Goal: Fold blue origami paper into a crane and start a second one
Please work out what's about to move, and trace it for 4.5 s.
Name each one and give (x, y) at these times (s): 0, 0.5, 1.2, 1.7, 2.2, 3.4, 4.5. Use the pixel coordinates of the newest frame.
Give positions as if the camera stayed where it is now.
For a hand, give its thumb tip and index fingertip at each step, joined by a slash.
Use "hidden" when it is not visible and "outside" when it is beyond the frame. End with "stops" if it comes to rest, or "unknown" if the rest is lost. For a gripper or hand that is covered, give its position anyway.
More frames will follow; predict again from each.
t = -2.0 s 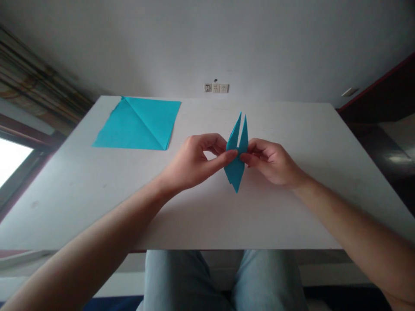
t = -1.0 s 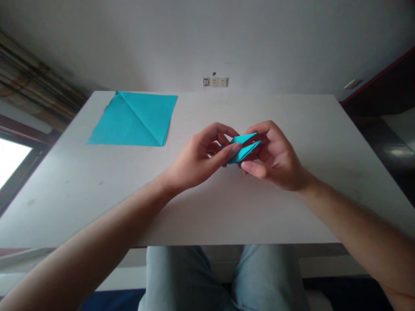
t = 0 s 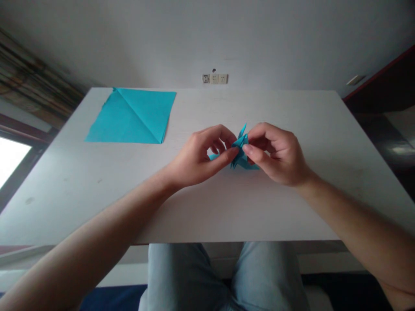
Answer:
blue origami crane: (240, 154) (237, 163) (235, 164) (231, 166) (230, 162) (229, 166) (225, 158)
left hand: (248, 163)/(235, 151) (251, 158)/(240, 143) (249, 149)/(230, 130) (259, 168)/(233, 153) (258, 164)/(230, 153) (256, 163)/(234, 155) (256, 162)/(238, 147)
right hand: (235, 156)/(242, 150) (233, 159)/(244, 148) (247, 147)/(256, 134) (242, 147)/(251, 137) (241, 147)/(251, 135) (247, 147)/(251, 140) (239, 162)/(250, 145)

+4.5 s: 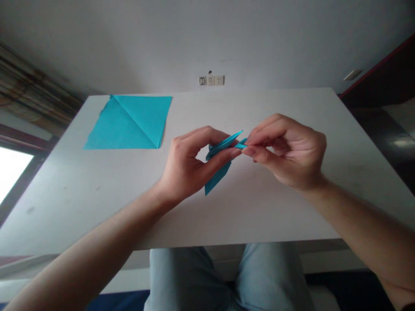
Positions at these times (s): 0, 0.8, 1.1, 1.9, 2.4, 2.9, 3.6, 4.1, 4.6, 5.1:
blue origami crane: (220, 161) (215, 161) (217, 162) (216, 165) (215, 164) (217, 164) (227, 162) (232, 146) (234, 132) (237, 133)
left hand: (250, 164)/(234, 149) (252, 163)/(236, 154) (247, 151)/(230, 148) (244, 153)/(233, 151) (248, 151)/(231, 152) (251, 151)/(235, 151) (240, 137)/(225, 142) (227, 129)/(220, 126) (235, 149)/(233, 139) (231, 144)/(216, 138)
right hand: (234, 164)/(244, 148) (233, 160)/(240, 146) (235, 156)/(241, 145) (232, 155)/(240, 149) (236, 149)/(240, 155) (229, 158)/(237, 160) (232, 154)/(244, 153) (237, 146)/(248, 147) (246, 147)/(245, 137) (239, 142)/(246, 141)

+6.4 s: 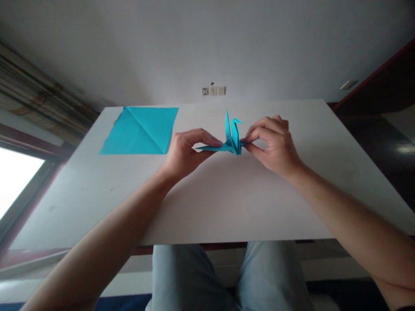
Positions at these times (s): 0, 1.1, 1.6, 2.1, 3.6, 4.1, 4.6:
blue origami crane: (232, 143) (245, 138) (247, 133) (303, 104) (308, 104) stops
left hand: (226, 152)/(218, 147) (229, 165)/(217, 148) (228, 162)/(218, 150) (224, 158)/(220, 155) (180, 145)/(170, 134) (172, 148)/(164, 138) unknown
right hand: (241, 140)/(244, 144) (250, 135)/(252, 127) (255, 133)/(256, 130) (304, 95)/(310, 92) unknown

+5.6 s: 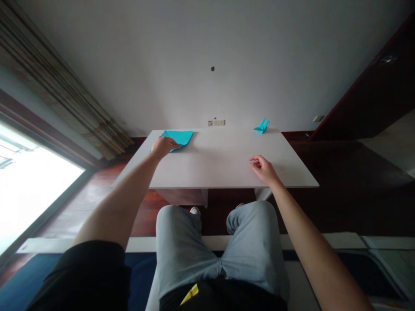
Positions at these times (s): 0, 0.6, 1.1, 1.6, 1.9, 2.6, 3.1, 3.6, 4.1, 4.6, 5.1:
blue origami paper sheet: (176, 139) (179, 141) (217, 166) (223, 167) (221, 165) (223, 164) (224, 159) (222, 156) (219, 149) (218, 139) (215, 139)
left hand: (180, 145)/(176, 141) (188, 142)/(184, 137) (240, 179)/(237, 175) (211, 188)/(211, 170) (208, 185)/(208, 171) (207, 170)/(201, 165) (222, 166)/(217, 151) (220, 163)/(211, 154) (214, 150)/(210, 151) (218, 141)/(212, 140) (217, 140)/(214, 140)
right hand: (247, 162)/(247, 161) (247, 161)/(247, 161) (241, 176)/(235, 166) (243, 176)/(235, 174) (241, 175)/(236, 173) (238, 165)/(244, 169) (238, 162)/(243, 162) (228, 149)/(234, 148) (233, 136)/(238, 139) (218, 135)/(225, 127) (216, 136)/(219, 134)

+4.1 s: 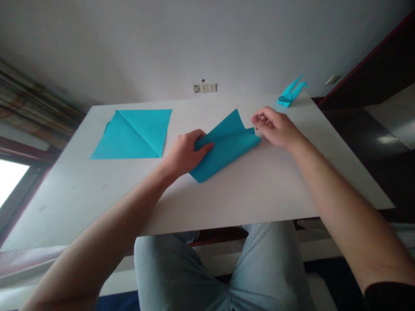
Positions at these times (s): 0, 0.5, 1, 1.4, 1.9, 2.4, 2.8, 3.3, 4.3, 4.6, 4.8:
blue origami paper sheet: (224, 147) (227, 133) (223, 138) (225, 135) (224, 137) (222, 134) (222, 136) (222, 137) (222, 139) (222, 139) (219, 136)
left hand: (213, 145)/(205, 146) (222, 134)/(210, 129) (223, 134)/(214, 130) (216, 125)/(208, 134) (210, 118)/(208, 128) (205, 113)/(203, 137) (207, 115)/(201, 132) (203, 115)/(199, 137) (202, 117)/(195, 140) stops
right hand: (250, 120)/(251, 122) (223, 120)/(232, 100) (220, 124)/(224, 116) (217, 131)/(221, 122) (220, 127)/(220, 119) (217, 130)/(223, 116) (213, 143)/(220, 118) (214, 138)/(222, 116) (215, 135)/(223, 118) (216, 135)/(224, 120) (221, 121)/(231, 126)

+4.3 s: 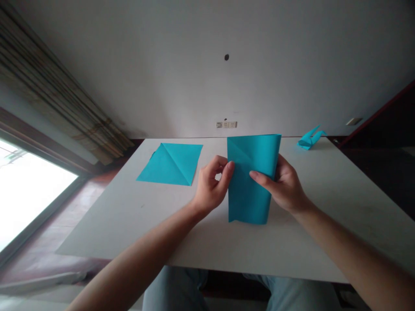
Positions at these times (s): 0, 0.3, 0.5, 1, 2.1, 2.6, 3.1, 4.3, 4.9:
blue origami paper sheet: (252, 178) (251, 178) (249, 176) (249, 182) (252, 189) (245, 180) (244, 178) (232, 163) (224, 152)
left hand: (238, 161)/(227, 176) (238, 160)/(226, 175) (240, 160)/(225, 174) (239, 160)/(225, 173) (247, 167)/(227, 176) (236, 158)/(222, 170) (235, 155)/(218, 167) (221, 148)/(207, 160) (201, 142)/(197, 154)
right hand: (246, 174)/(252, 159) (247, 174)/(253, 162) (252, 164)/(259, 167) (259, 155)/(265, 165) (277, 140)/(276, 160) (259, 159)/(269, 173) (255, 162)/(268, 176) (245, 170)/(255, 180) (240, 175)/(251, 182)

